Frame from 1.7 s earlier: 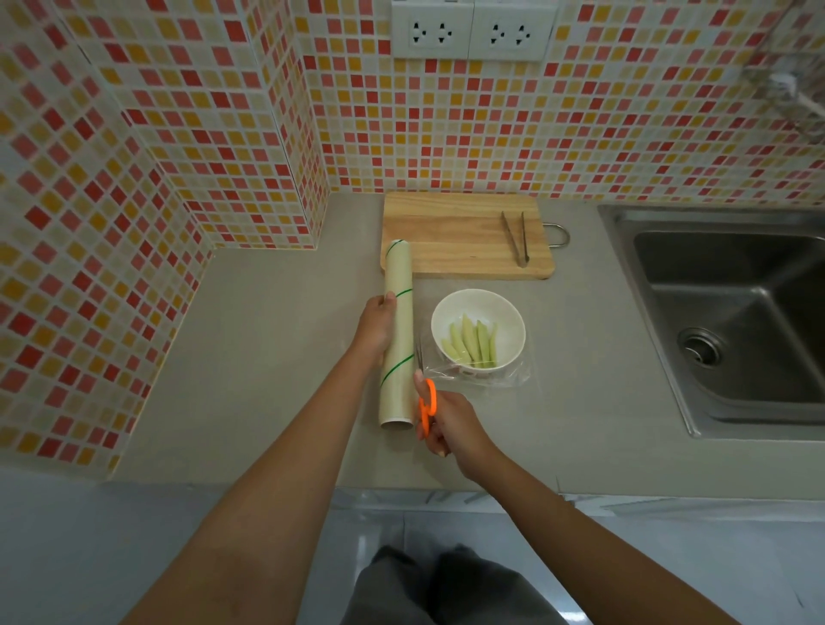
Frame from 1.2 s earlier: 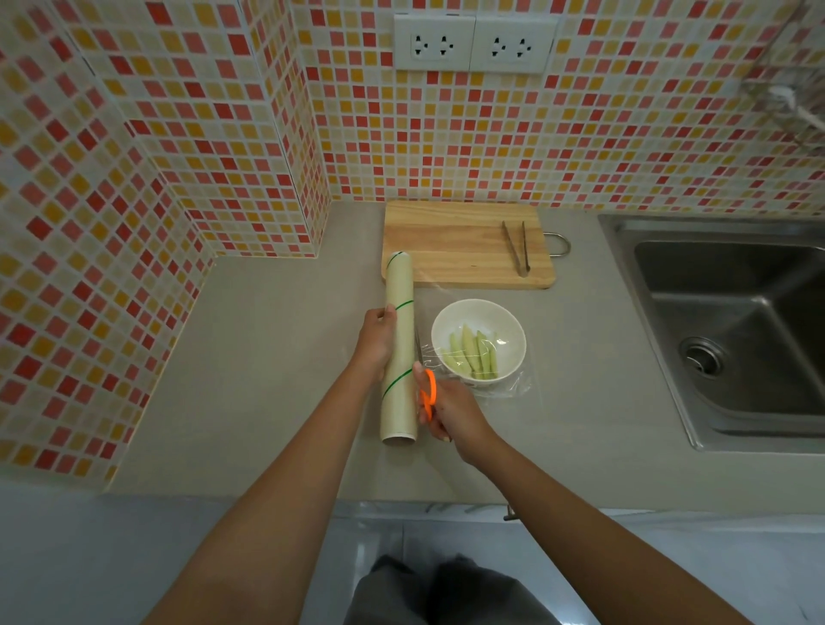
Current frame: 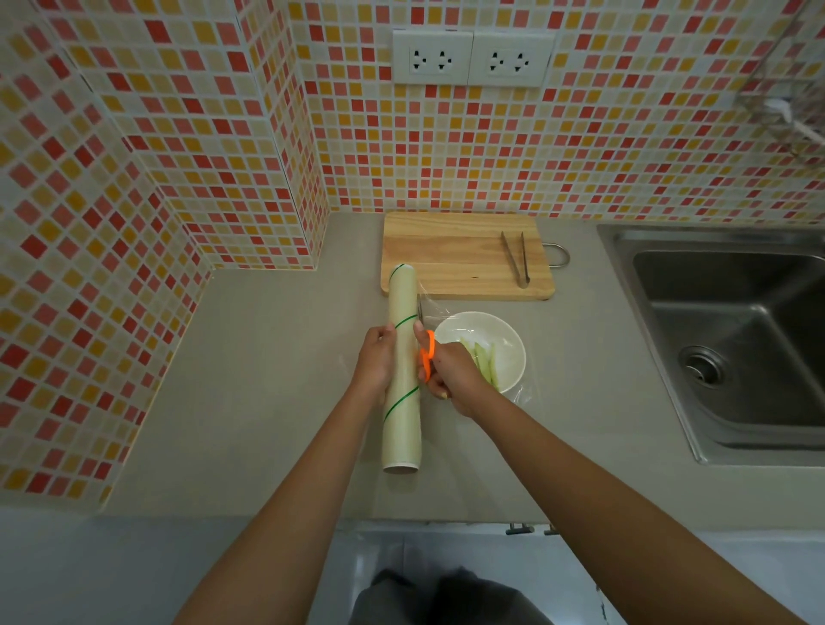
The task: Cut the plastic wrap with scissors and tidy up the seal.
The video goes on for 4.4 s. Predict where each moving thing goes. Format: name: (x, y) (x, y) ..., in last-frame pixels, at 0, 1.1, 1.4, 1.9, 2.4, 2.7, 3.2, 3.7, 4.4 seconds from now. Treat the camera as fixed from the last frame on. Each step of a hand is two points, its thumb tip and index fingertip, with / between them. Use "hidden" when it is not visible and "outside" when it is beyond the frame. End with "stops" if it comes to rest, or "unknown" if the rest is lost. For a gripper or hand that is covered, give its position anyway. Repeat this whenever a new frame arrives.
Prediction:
roll of plastic wrap with green stripes: (402, 363) (406, 365) (405, 373) (376, 373) (379, 387) stops
orange-handled scissors: (427, 338) (430, 291) (436, 282) (544, 306) (563, 373) (566, 375) (570, 376) (587, 366) (587, 366)
left hand: (390, 324)/(397, 334) (393, 325)/(402, 335) (394, 332)/(404, 343) (379, 334)/(373, 340) (388, 356)/(369, 362) (388, 358)/(368, 361) (388, 341)/(368, 334) (429, 314)/(435, 341) (435, 320)/(439, 340)
right hand: (415, 322)/(423, 366) (418, 277)/(430, 315) (421, 272)/(433, 313) (528, 302)/(528, 336) (556, 378)/(563, 397) (557, 380)/(567, 394) (564, 366)/(571, 376) (526, 321)/(508, 328) (515, 325)/(499, 324)

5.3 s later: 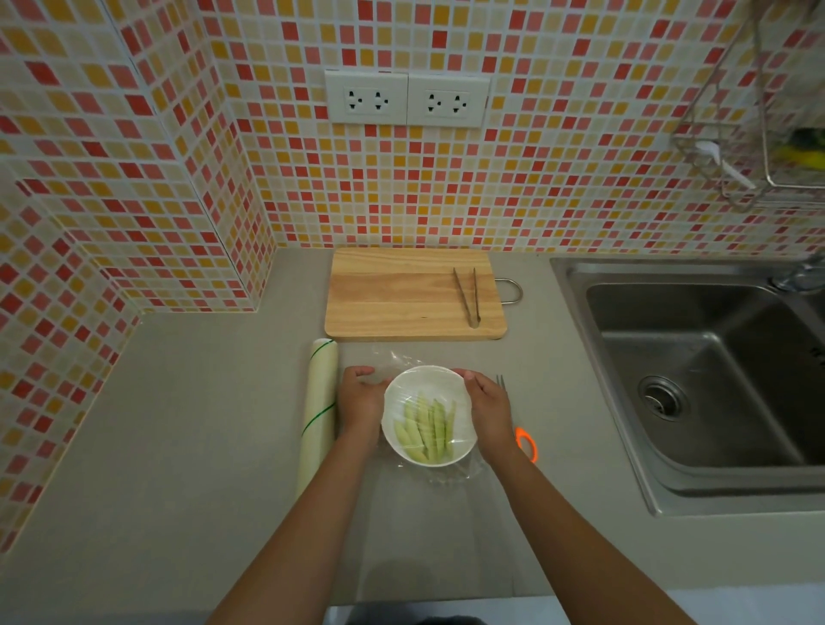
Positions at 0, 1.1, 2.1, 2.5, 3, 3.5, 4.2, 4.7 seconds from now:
left hand: (392, 383)/(374, 372) (396, 387)/(398, 361) (372, 375)/(386, 360) (380, 390)/(384, 374) (378, 391)/(382, 375) (378, 392)/(382, 375) (369, 385)/(384, 371) (380, 369)/(395, 408)
right hand: (469, 377)/(449, 374) (469, 372)/(453, 367) (457, 376)/(453, 395) (458, 373)/(455, 383) (460, 372)/(462, 376) (458, 391)/(458, 385) (460, 375)/(435, 377) (468, 379)/(450, 377)

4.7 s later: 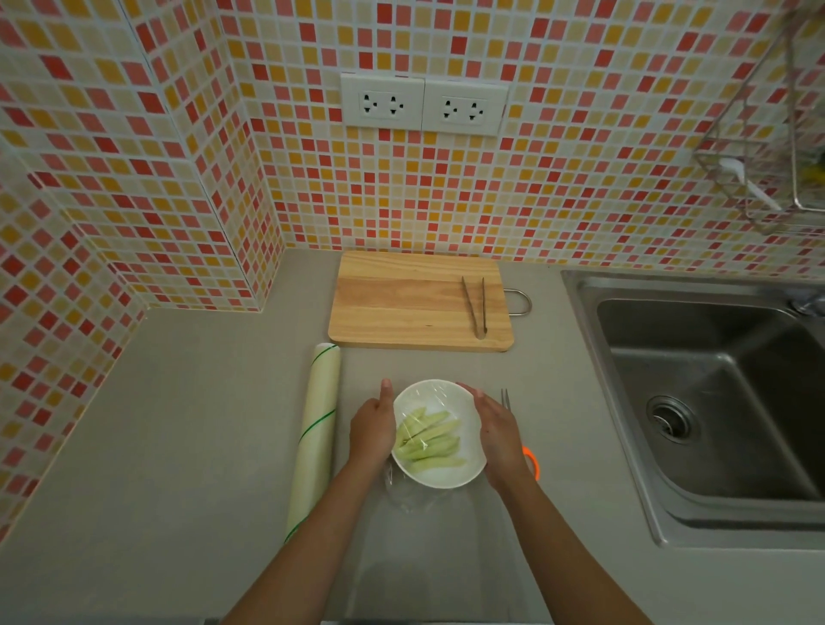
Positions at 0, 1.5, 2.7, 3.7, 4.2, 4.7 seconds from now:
left hand: (382, 378)/(396, 418) (374, 388)/(371, 415) (398, 374)/(396, 407) (395, 400)/(396, 402) (365, 366)/(385, 368) (354, 372)/(375, 380)

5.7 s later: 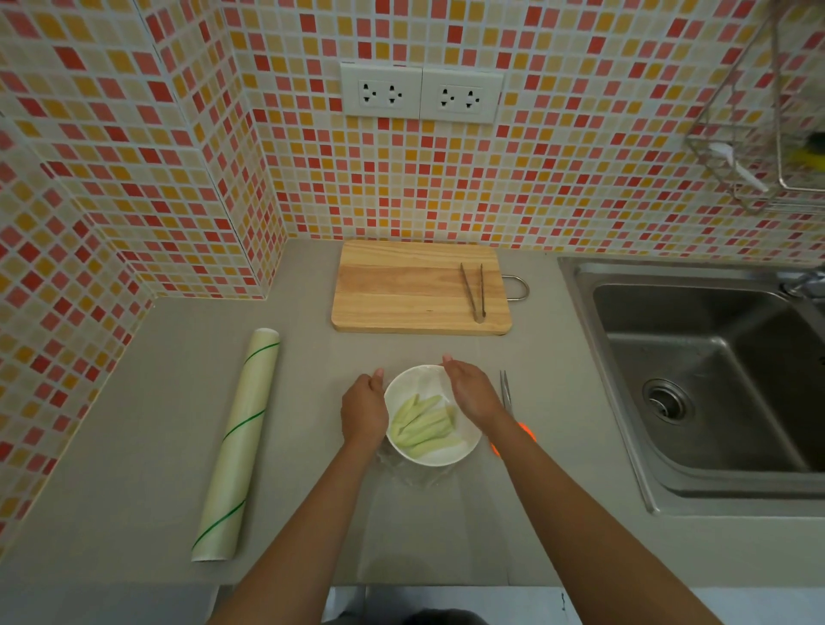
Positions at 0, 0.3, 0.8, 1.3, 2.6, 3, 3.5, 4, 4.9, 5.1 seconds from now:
white bowl of cucumber sticks: (432, 415) (431, 414) (433, 417) (429, 414) (432, 416) (429, 401) (429, 395) (432, 399) (422, 407) (424, 407)
clear sheet of plastic wrap: (431, 417) (431, 417) (431, 420) (429, 416) (432, 418) (429, 403) (429, 397) (431, 400) (422, 408) (424, 407)
left hand: (374, 369)/(379, 395) (375, 364)/(378, 392) (382, 391)/(385, 400) (364, 368)/(366, 394) (358, 355)/(395, 353) (360, 340)/(402, 366) (363, 336)/(382, 378) (372, 331)/(377, 387) (359, 366)/(375, 362) (373, 387)/(380, 375)
right hand: (444, 354)/(434, 384) (454, 360)/(431, 373) (455, 371)/(443, 383) (464, 382)/(446, 383) (459, 373)/(441, 375) (466, 359)/(445, 359) (470, 353)/(447, 353) (474, 357)/(451, 355) (469, 377)/(447, 374) (469, 384)/(451, 379)

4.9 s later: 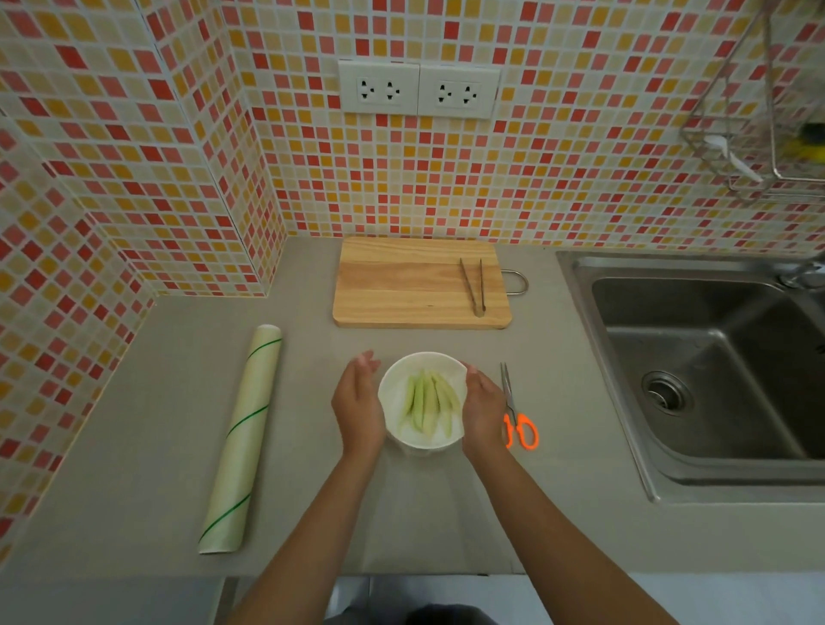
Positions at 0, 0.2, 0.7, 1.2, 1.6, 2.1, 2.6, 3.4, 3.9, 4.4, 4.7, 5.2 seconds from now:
left hand: (361, 360)/(377, 356) (375, 381)/(382, 369) (384, 346)/(412, 353) (337, 363)/(364, 355) (364, 364)/(403, 364) (376, 342)/(418, 358) (381, 365)/(406, 369) (387, 351)/(418, 362) (376, 320)/(402, 332) (377, 374)/(407, 367) (367, 346)/(401, 345) (366, 370)/(398, 360)
right hand: (470, 370)/(448, 367) (470, 377)/(452, 372) (465, 358)/(440, 364) (477, 344)/(450, 356) (456, 361)/(428, 376) (467, 355)/(436, 383) (471, 357)/(436, 370) (472, 356)/(439, 376) (500, 362)/(465, 372) (483, 365)/(449, 381) (490, 359)/(451, 371) (478, 365)/(453, 376)

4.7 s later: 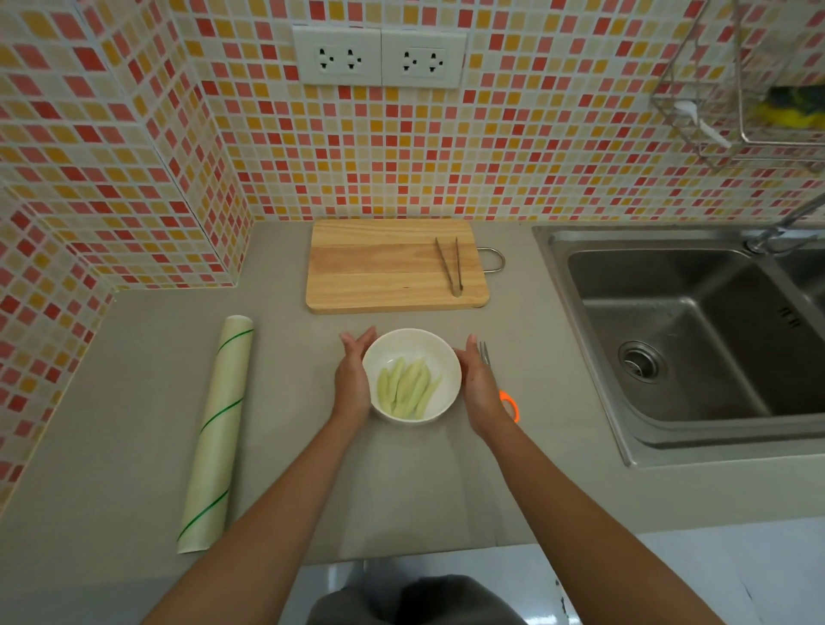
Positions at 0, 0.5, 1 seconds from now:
left hand: (342, 332)/(377, 329) (342, 356)/(376, 344) (341, 337)/(372, 338)

